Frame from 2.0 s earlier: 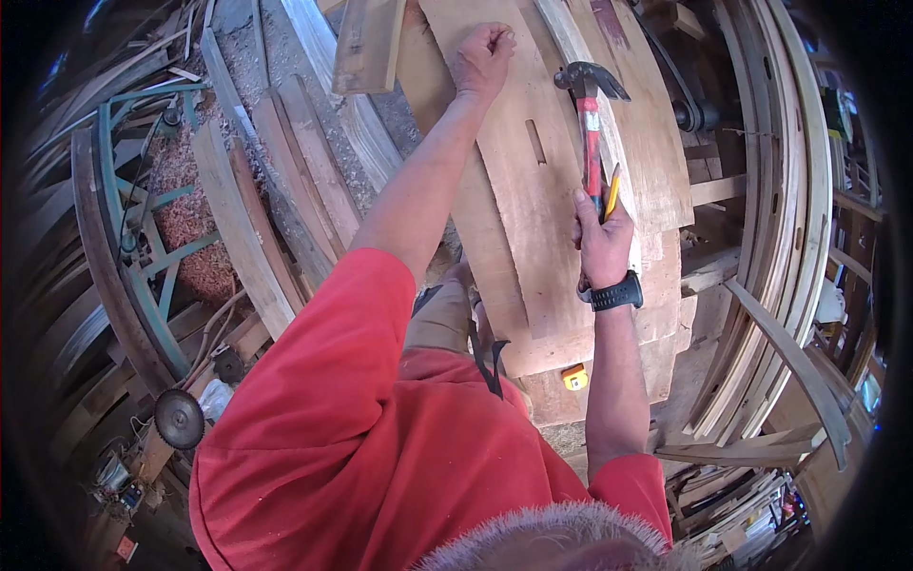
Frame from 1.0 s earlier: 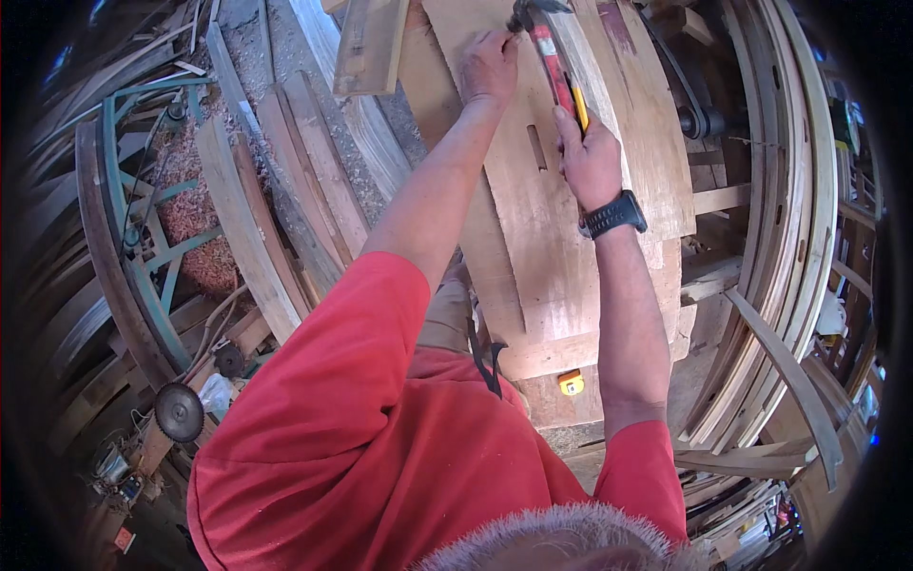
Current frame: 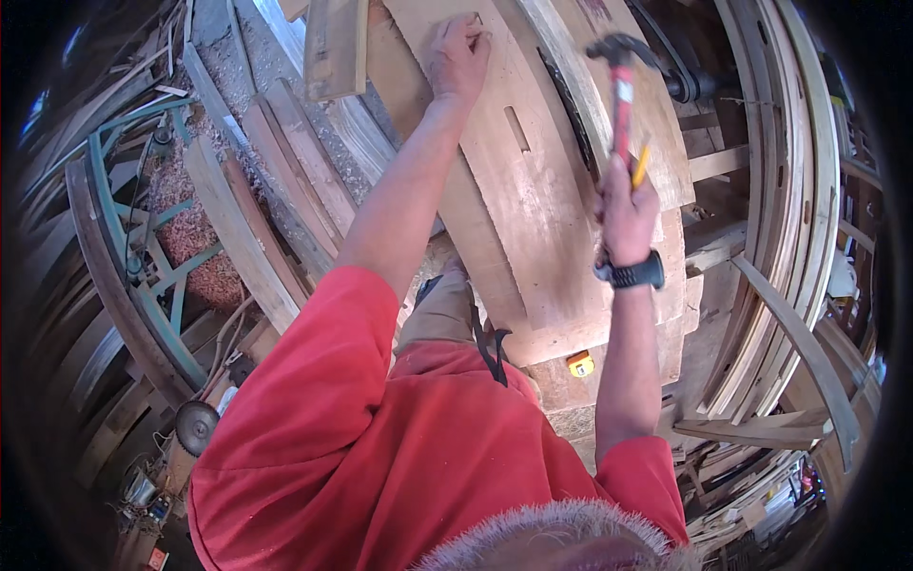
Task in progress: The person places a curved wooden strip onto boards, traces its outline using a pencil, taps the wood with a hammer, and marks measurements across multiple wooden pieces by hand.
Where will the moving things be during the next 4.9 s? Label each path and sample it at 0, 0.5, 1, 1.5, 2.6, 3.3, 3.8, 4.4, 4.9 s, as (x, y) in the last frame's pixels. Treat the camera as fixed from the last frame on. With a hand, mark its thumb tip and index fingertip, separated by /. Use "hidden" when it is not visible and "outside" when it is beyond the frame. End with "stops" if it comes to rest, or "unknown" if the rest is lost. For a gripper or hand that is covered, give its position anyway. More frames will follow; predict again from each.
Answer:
red-handled claw hammer: (622, 111) (664, 191) (663, 191) (662, 189) (593, 118) (553, 38) (563, 54) (536, 25) (534, 37)
yellow pencil: (641, 166) (673, 233) (669, 237) (670, 230) (614, 180) (591, 89) (601, 103) (577, 75) (570, 72)
left hand: (490, 36)/(479, 21) (476, 58)/(410, 34) (464, 59)/(405, 38) (459, 51)/(401, 35) (463, 49)/(421, 31) (471, 48)/(434, 26) (491, 27)/(479, 16) (486, 28)/(487, 19) (470, 33)/(445, 6)
right hand: (616, 160)/(607, 174) (653, 227)/(642, 240) (653, 230)/(641, 239) (650, 225)/(640, 241) (589, 176)/(584, 177) (565, 95)/(568, 97) (574, 105)/(574, 122) (552, 82)/(555, 95) (550, 80)/(558, 92)

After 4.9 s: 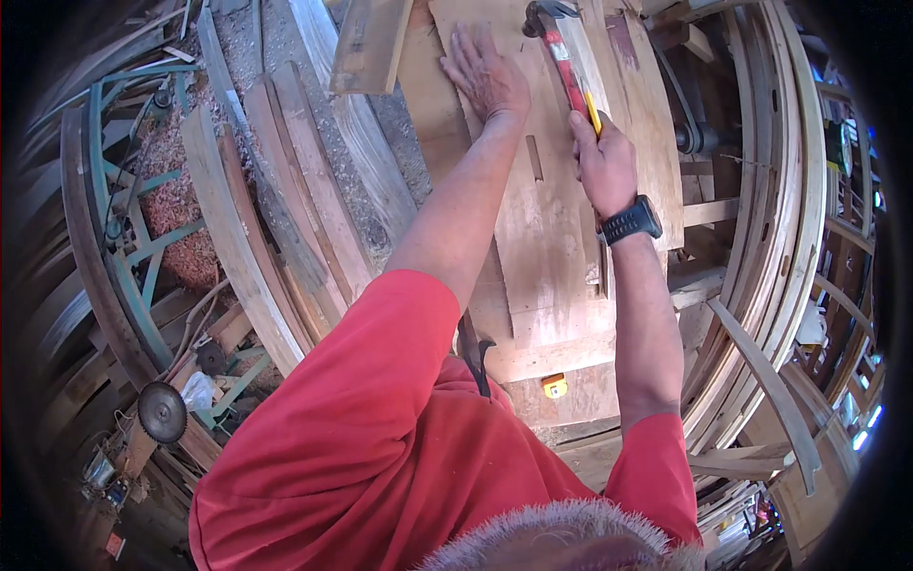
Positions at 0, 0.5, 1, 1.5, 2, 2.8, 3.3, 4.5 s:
red-handled claw hammer: (566, 74) (570, 77) (565, 77) (582, 76) (567, 76) (570, 86) (557, 82) (652, 322)
yellow pencil: (592, 113) (597, 127) (586, 129) (595, 120) (586, 112) (584, 122) (572, 114) (639, 336)
long pale wooden beam: (371, 40) (371, 40) (371, 40) (371, 40) (371, 40) (371, 40) (371, 40) outside
left hand: (500, 55)/(483, 24) (499, 56)/(472, 26) (494, 59)/(465, 28) (499, 56)/(469, 27) (500, 55)/(471, 26) (498, 54)/(474, 23) (495, 56)/(474, 24) (389, 71)/(342, 34)
right hand: (574, 117)/(576, 128) (578, 114)/(577, 120) (567, 127)/(571, 119) (576, 121)/(577, 125) (567, 121)/(569, 129) (565, 125)/(572, 134) (562, 123)/(567, 123) (637, 339)/(654, 331)

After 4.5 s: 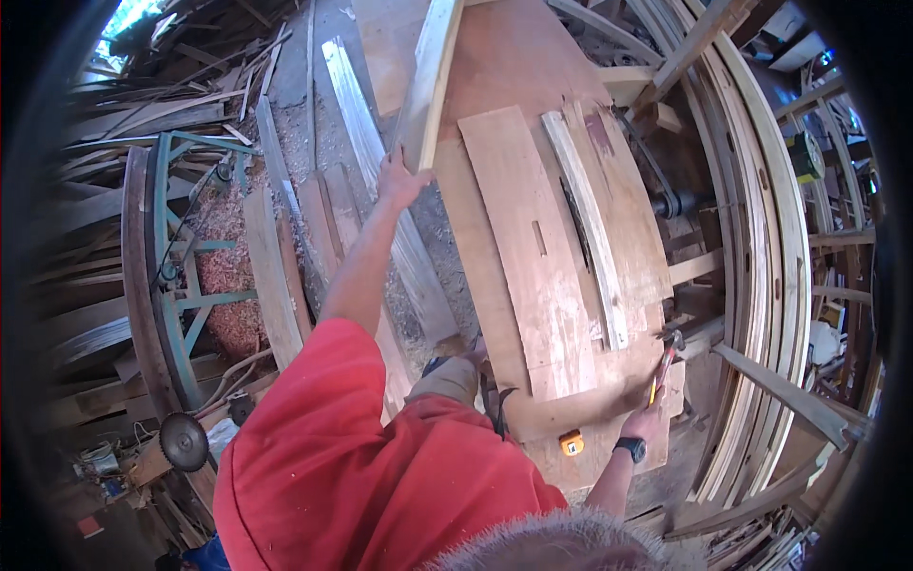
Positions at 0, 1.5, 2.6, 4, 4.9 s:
red-handled claw hammer: (660, 374) (657, 383) (654, 416) (675, 377) (441, 368)
yellow pencil: (652, 393) (652, 405) (561, 407) (673, 413) (468, 410)
long pale wooden beam: (432, 69) (473, 168) (510, 261) (579, 296) (579, 296)
left hand: (432, 176)/(397, 143) (536, 336)/(514, 297) (485, 294)/(479, 275) (408, 425)/(403, 424) (357, 380)/(358, 375)
right hand: (649, 396)/(665, 386) (648, 409)/(664, 395) (555, 425)/(571, 403) (660, 419)/(670, 416) (453, 420)/(466, 417)

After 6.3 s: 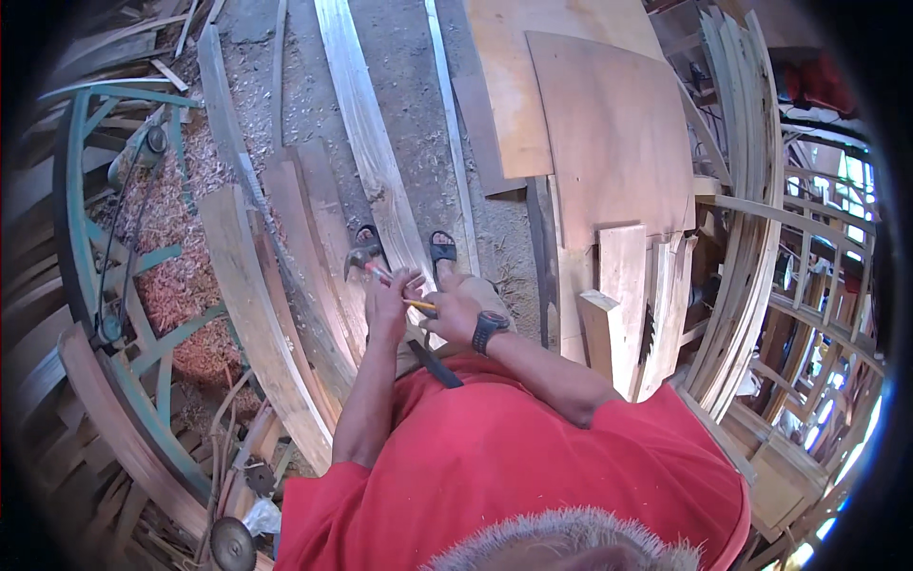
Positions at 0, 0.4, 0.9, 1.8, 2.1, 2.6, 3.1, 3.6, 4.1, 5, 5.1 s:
red-handled claw hammer: (385, 280) (378, 276) (367, 260) (380, 189) (385, 203) (352, 203) (314, 140) outside outside outside outside
yellow pencil: (419, 304) (422, 270) (515, 197) (499, 194) (485, 172) (435, 189) (415, 158) (557, 97) (572, 59) (568, 46) (561, 40)
small rectangular plywood panel: (485, 136) (485, 136) (485, 136) (491, 148) (476, 124) (407, 146) (349, 91) outside outside outside outside
left hand: (402, 267)/(410, 268) (379, 256)/(385, 254) (369, 256)/(372, 254) (382, 190)/(385, 188) (393, 194)/(394, 192) (356, 173)/(358, 184) (301, 111)/(306, 124) outside outside outside outside
right hand: (426, 322)/(430, 305) (412, 276)/(420, 274) (492, 206)/(492, 213) (500, 180)/(496, 182) (491, 158)/(481, 160) (411, 184)/(411, 194) (392, 163)/(394, 174) (543, 91)/(540, 98) (588, 64)/(584, 54) (579, 55)/(577, 50) (575, 50)/(574, 48)

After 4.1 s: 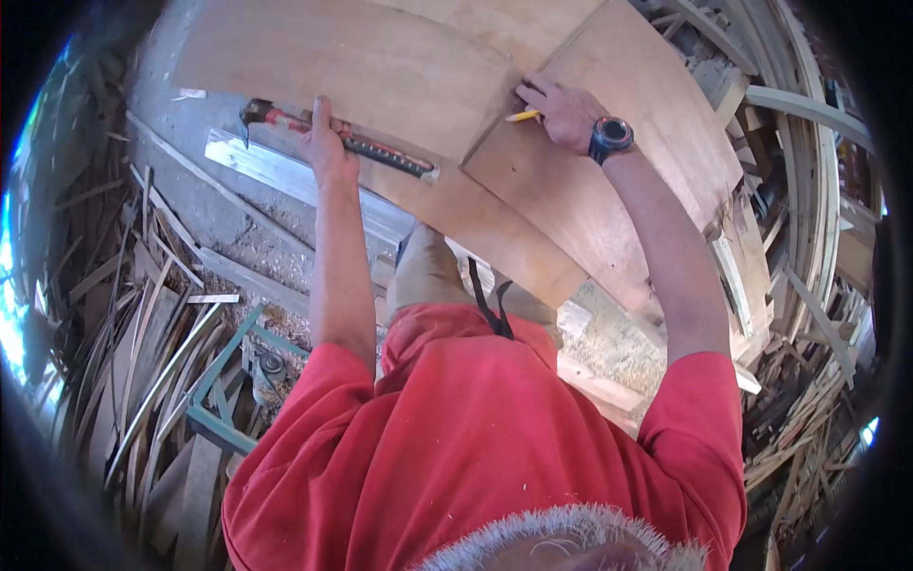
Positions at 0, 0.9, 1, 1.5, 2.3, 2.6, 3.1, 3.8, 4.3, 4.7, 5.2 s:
red-handled claw hammer: (335, 137) (350, 91) (345, 92) (352, 84) (337, 78) (362, 83) (373, 126) (478, 105) outside outside hidden
yellow pencil: (522, 116) (506, 110) (493, 110) (491, 92) (494, 115) (498, 118) (497, 110) (506, 99) outside outside outside
small rectangular plywood panel: (347, 74) (387, 43) (376, 33) (398, 14) (402, 9) (402, 8) (402, 8) (402, 8) (402, 8) (402, 8) (421, 27)
left hand: (322, 99)/(322, 112) (357, 65)/(344, 64) (355, 65)/(341, 61) (370, 51)/(360, 52) (367, 54)/(352, 58) (389, 56)/(371, 76) (381, 87)/(385, 106) (495, 78)/(493, 78) outside (339, 13)/(311, 10) (331, 16)/(323, 11)
right hand: (542, 107)/(526, 92) (525, 111)/(518, 101) (517, 108)/(513, 101) (521, 108)/(520, 102) (489, 136)/(504, 102) (495, 132)/(506, 103) (494, 125)/(502, 98) (472, 114)/(490, 92) outside outside outside

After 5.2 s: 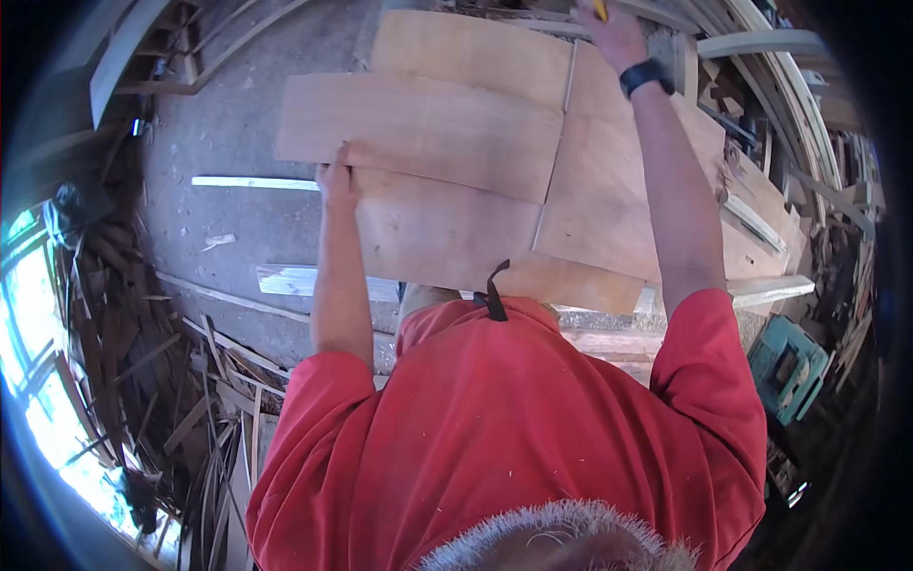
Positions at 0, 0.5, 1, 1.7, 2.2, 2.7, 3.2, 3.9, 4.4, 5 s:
yellow pencil: (599, 10) (582, 58) (590, 57) (600, 56) (587, 53) (503, 126) (337, 192) (327, 202) (403, 151) (321, 180)
small rectangular plywood panel: (421, 131) (419, 138) (417, 131) (419, 134) (342, 206) (343, 224) (317, 232) (308, 228) (365, 182) (305, 191)
left hand: (342, 155)/(329, 151) (337, 156)/(328, 153) (328, 151)/(323, 154) (350, 156)/(347, 153) (279, 259)/(286, 255) (265, 281)/(274, 263) (281, 256)/(289, 252) (305, 316)/(311, 313) (300, 307)/(308, 308) (188, 316)/(191, 308)
right hand: (558, 12)/outside (569, 80)/(590, 44) (560, 80)/(582, 40) (589, 74)/(603, 41) (576, 71)/(591, 41) (487, 116)/(481, 108) (335, 227)/(340, 203) (315, 218)/(328, 210) (373, 180)/(394, 177) (320, 193)/(324, 187)

